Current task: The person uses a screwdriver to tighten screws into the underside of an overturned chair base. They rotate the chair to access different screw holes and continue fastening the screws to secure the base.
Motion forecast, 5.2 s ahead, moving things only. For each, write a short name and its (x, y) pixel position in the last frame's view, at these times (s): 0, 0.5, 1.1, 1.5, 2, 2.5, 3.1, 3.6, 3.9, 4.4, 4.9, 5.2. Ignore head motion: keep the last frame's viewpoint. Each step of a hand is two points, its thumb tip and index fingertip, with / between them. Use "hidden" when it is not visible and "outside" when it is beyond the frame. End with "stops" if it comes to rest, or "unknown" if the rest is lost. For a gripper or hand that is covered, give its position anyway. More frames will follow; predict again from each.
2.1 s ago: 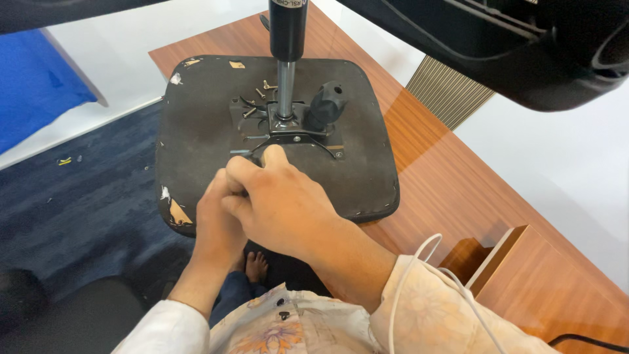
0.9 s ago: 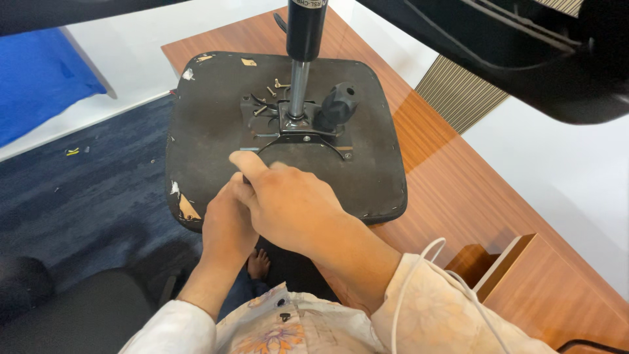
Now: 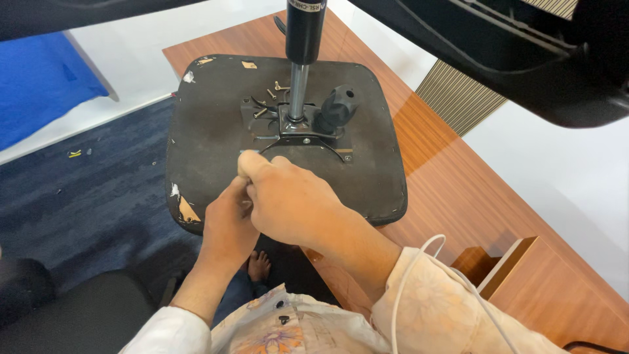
left hand: (267, 199)/(259, 178) (267, 198)/(255, 191) (272, 195)/(266, 184) (271, 191)/(263, 179) (269, 198)/(264, 188) (274, 194)/(267, 174) (268, 193)/(262, 176) (266, 191)/(263, 183) (267, 191)/(257, 179) (271, 193)/(262, 185) (267, 194)/(260, 183) (270, 194)/(259, 188)
right hand: (251, 194)/(251, 180) (245, 197)/(254, 183) (253, 191)/(262, 180) (246, 192)/(247, 158) (261, 200)/(252, 188) (254, 189)/(260, 171) (252, 183)/(251, 171) (249, 184)/(257, 176) (242, 189)/(247, 183) (254, 191)/(249, 190) (247, 188)/(242, 173) (240, 183)/(253, 179)

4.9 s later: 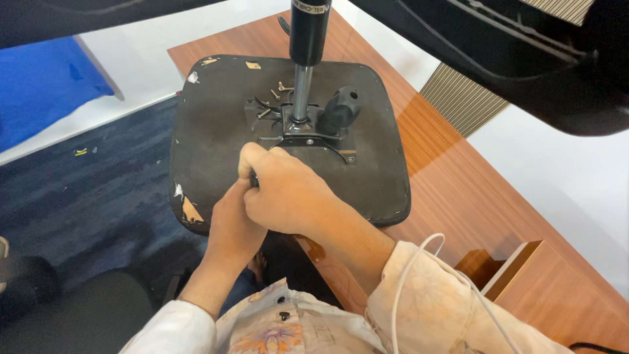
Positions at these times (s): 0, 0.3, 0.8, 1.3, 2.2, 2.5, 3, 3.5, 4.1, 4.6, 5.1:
black-handled screwdriver: (255, 181) (252, 180) (256, 177) (257, 179) (262, 179) (262, 178) (256, 176) (264, 178) (253, 181) (251, 196) (251, 184)
right hand: (251, 187)/(246, 172) (244, 182)/(257, 178) (246, 186)/(261, 169) (248, 190)/(260, 173) (246, 187)/(260, 173) (255, 187)/(259, 174) (255, 191)/(260, 177) (263, 183)/(263, 175) (255, 186)/(251, 174) (262, 202)/(251, 202) (260, 198)/(257, 190)

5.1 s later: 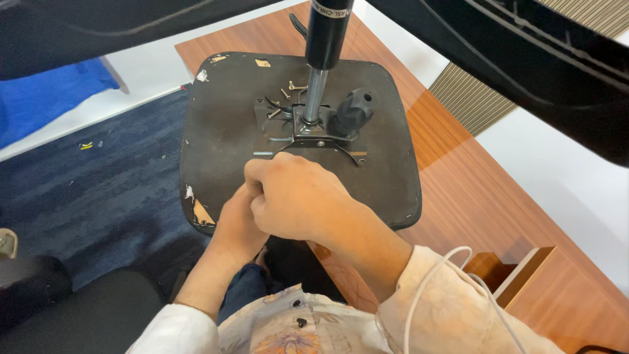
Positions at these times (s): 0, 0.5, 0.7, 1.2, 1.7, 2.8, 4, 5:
black-handled screwdriver: (256, 184) (257, 172) (255, 171) (264, 172) (273, 170) (262, 167) (260, 179) (261, 187)
left hand: (279, 199)/(275, 183) (275, 195)/(269, 174) (276, 190)/(269, 178) (273, 185)/(261, 173) (271, 187)/(257, 175) (270, 186)/(257, 176) (273, 193)/(266, 177) (276, 191)/(272, 185)
right hand: (265, 199)/(262, 190) (255, 187)/(252, 160) (252, 185)/(247, 153) (253, 177)/(249, 163) (254, 168)/(257, 161) (247, 167)/(242, 150) (260, 185)/(256, 186) (253, 189)/(266, 179)

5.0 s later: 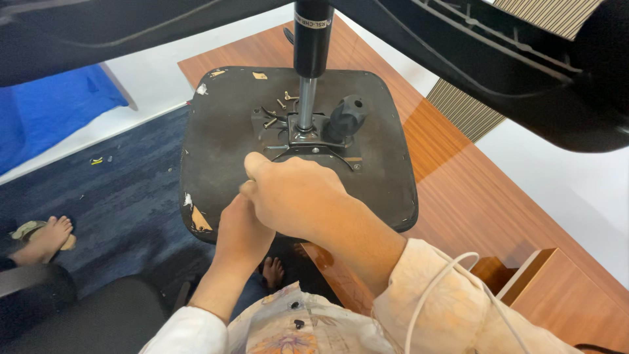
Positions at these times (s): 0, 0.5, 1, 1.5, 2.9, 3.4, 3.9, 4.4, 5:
left hand: (274, 197)/(270, 191) (273, 205)/(265, 190) (274, 203)/(269, 198) (276, 207)/(271, 196) (281, 205)/(269, 194) (277, 206)/(268, 186) (274, 205)/(267, 194) (268, 216)/(269, 204) (264, 210)/(266, 202)
right hand: (250, 196)/(262, 185) (255, 187)/(270, 178) (249, 189)/(268, 180) (254, 195)/(270, 187) (254, 200)/(263, 189) (260, 209)/(263, 199) (260, 207)/(262, 190) (270, 218)/(259, 205) (251, 200)/(270, 180)

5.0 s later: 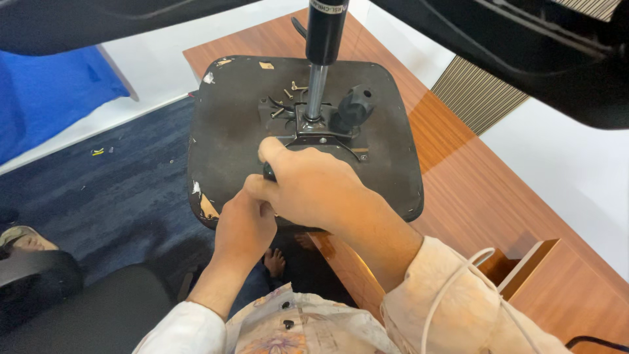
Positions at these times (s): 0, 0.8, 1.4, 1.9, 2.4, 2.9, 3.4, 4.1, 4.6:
black-handled screwdriver: (268, 175) (269, 186) (265, 163) (268, 169) (267, 172) (257, 166) (260, 167) (243, 162) (252, 168)
left hand: (267, 200)/(269, 192) (276, 197)/(271, 188) (273, 187)/(269, 175) (278, 190)/(271, 185) (279, 191)/(272, 181) (279, 186)/(268, 186) (280, 190)/(267, 185) (272, 193)/(260, 183) (277, 192)/(270, 182)
right hand: (255, 188)/(273, 168) (265, 186)/(265, 187) (257, 174)/(264, 157) (259, 173)/(275, 163) (271, 177)/(279, 158) (252, 177)/(255, 153) (251, 172)/(263, 155) (241, 179)/(233, 147) (238, 182)/(225, 149)

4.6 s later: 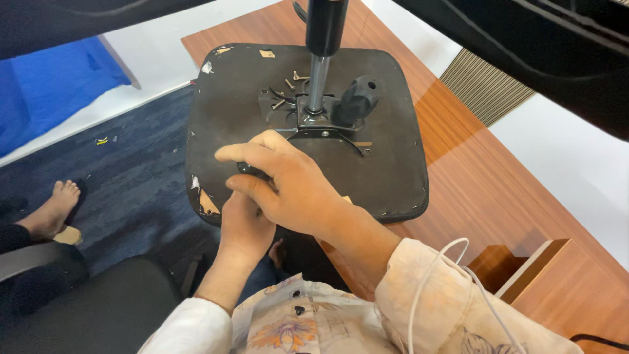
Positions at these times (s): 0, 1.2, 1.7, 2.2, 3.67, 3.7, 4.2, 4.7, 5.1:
black-handled screwdriver: (250, 170) (257, 166) (255, 170) (260, 174) (260, 174) (261, 176) (256, 172) (258, 166) (265, 169)
left hand: (277, 194)/(270, 182) (271, 192)/(265, 176) (270, 187)/(266, 175) (262, 187)/(260, 175) (268, 187)/(256, 180) (269, 187)/(255, 181) (266, 188)/(260, 179) (266, 186)/(259, 179) (273, 189)/(270, 179)
right hand: (234, 185)/(221, 152) (259, 177)/(244, 155) (249, 176)/(241, 157) (245, 182)/(245, 163) (250, 182)/(246, 164) (247, 184)/(245, 166) (256, 177)/(243, 161) (256, 177)/(250, 151) (253, 180)/(251, 159)

